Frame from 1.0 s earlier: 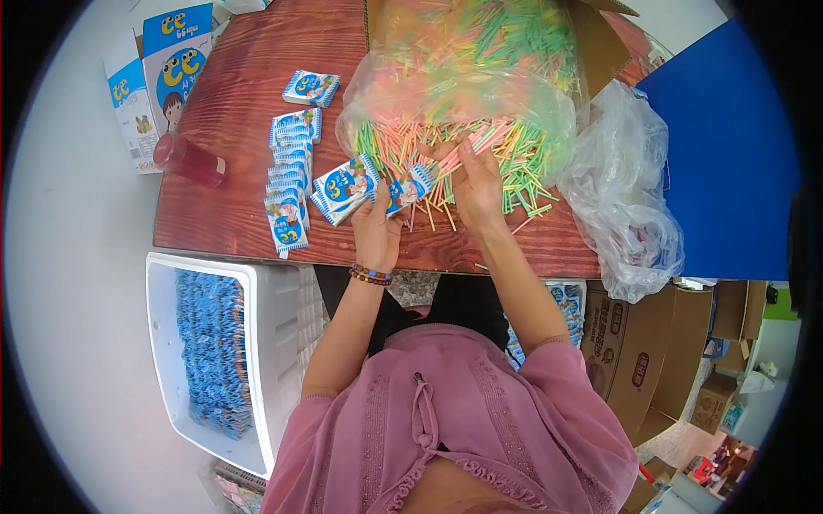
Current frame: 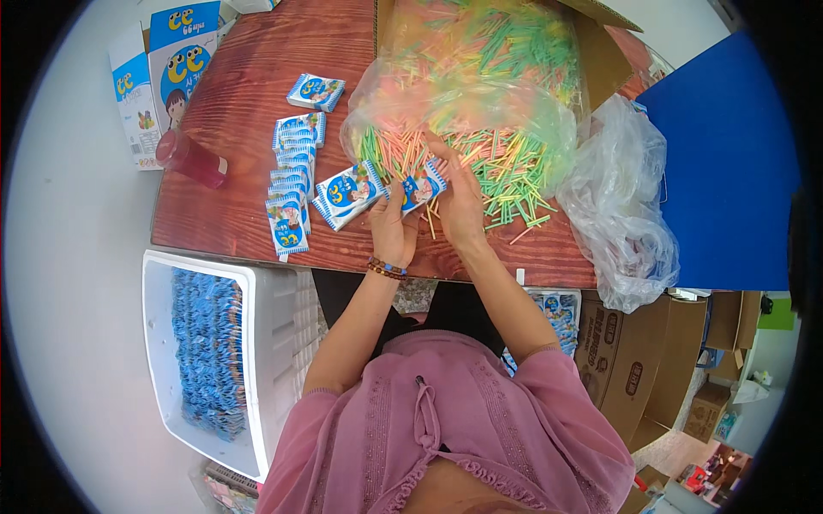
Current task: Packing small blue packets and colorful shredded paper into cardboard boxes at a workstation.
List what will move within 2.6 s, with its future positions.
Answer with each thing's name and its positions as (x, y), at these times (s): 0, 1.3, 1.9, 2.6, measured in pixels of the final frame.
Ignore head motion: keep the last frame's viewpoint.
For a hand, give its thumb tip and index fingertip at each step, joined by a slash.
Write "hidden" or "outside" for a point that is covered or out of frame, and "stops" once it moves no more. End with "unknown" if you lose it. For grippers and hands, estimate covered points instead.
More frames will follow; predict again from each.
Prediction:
small blue printed packet: (422, 186) (400, 185) (394, 187) (394, 196)
left hand: (393, 183)/(402, 176) (377, 185)/(387, 172) (373, 186)/(380, 172) (371, 197)/(366, 177)
right hand: (451, 160)/(431, 150) (427, 164)/(411, 158) (410, 171)/(403, 163) (416, 180)/(420, 194)

